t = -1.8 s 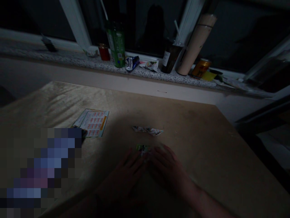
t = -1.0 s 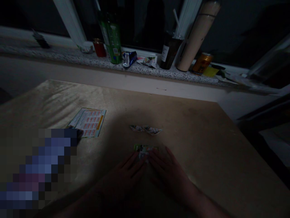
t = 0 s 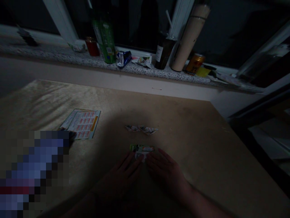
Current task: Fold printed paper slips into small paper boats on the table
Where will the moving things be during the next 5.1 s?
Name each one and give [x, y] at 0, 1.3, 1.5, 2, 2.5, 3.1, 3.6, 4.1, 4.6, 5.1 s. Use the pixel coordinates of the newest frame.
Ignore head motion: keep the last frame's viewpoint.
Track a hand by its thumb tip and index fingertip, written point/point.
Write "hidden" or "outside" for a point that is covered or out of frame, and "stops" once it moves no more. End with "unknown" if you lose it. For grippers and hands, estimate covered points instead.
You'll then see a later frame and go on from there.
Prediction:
left hand: [136, 200]/[144, 166] [137, 197]/[145, 167] [135, 189]/[145, 166] [137, 202]/[145, 165] [140, 200]/[146, 164] [140, 199]/[148, 165] [147, 196]/[152, 163] [144, 196]/[150, 163] unknown
right hand: [150, 168]/[144, 162] [157, 158]/[150, 154] [158, 157]/[150, 153] [157, 157]/[151, 153] [163, 154]/[161, 155] [155, 156]/[155, 145] [155, 156]/[151, 145] [154, 158]/[150, 147] [155, 161]/[149, 148] [154, 162]/[148, 147]

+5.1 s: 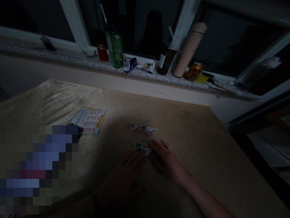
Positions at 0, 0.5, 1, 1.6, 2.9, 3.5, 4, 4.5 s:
left hand: [143, 186]/[149, 158] [143, 185]/[150, 158] [141, 184]/[149, 157] [140, 187]/[150, 158] [139, 185]/[148, 157] [139, 186]/[146, 155] [140, 184]/[143, 152] [145, 174]/[144, 148]
right hand: [154, 159]/[149, 144] [154, 160]/[146, 149] [153, 160]/[146, 151] [153, 163]/[145, 152] [148, 169]/[143, 150] [148, 169]/[143, 148] [150, 168]/[146, 150] [151, 168]/[146, 151]

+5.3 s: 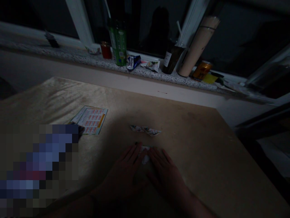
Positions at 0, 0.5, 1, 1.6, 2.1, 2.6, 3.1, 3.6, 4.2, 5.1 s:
partly folded green and white printed paper slip: [145, 154] [145, 153] [145, 154] [145, 154] [145, 154] [146, 154] [145, 157] [146, 164] [148, 161] [150, 157]
left hand: [147, 182]/[147, 152] [147, 184]/[146, 152] [147, 182]/[145, 151] [146, 182]/[146, 151] [146, 181]/[145, 151] [143, 175]/[144, 149] [143, 175]/[146, 152] [144, 174]/[148, 158] [140, 169]/[146, 158] [145, 158]/[146, 157]
right hand: [151, 173]/[147, 154] [149, 171]/[146, 152] [150, 172]/[147, 152] [154, 165]/[152, 152] [156, 162]/[152, 153] [156, 162]/[151, 151] [151, 167]/[146, 154] [151, 169]/[146, 158] [157, 163]/[152, 160] [156, 157]/[156, 165]

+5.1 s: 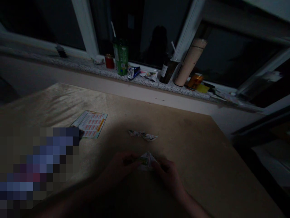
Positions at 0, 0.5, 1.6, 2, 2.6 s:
partly folded green and white printed paper slip: [146, 162] [144, 155] [144, 159] stops
left hand: [141, 162]/[143, 161] [144, 153]/[146, 156] [145, 156]/[144, 163] [143, 156]/[139, 159] [144, 157]/[140, 162]
right hand: [152, 162]/[152, 170] [151, 154]/[152, 163] [157, 150]/[148, 161] [155, 152]/[149, 161] [151, 158]/[151, 171]

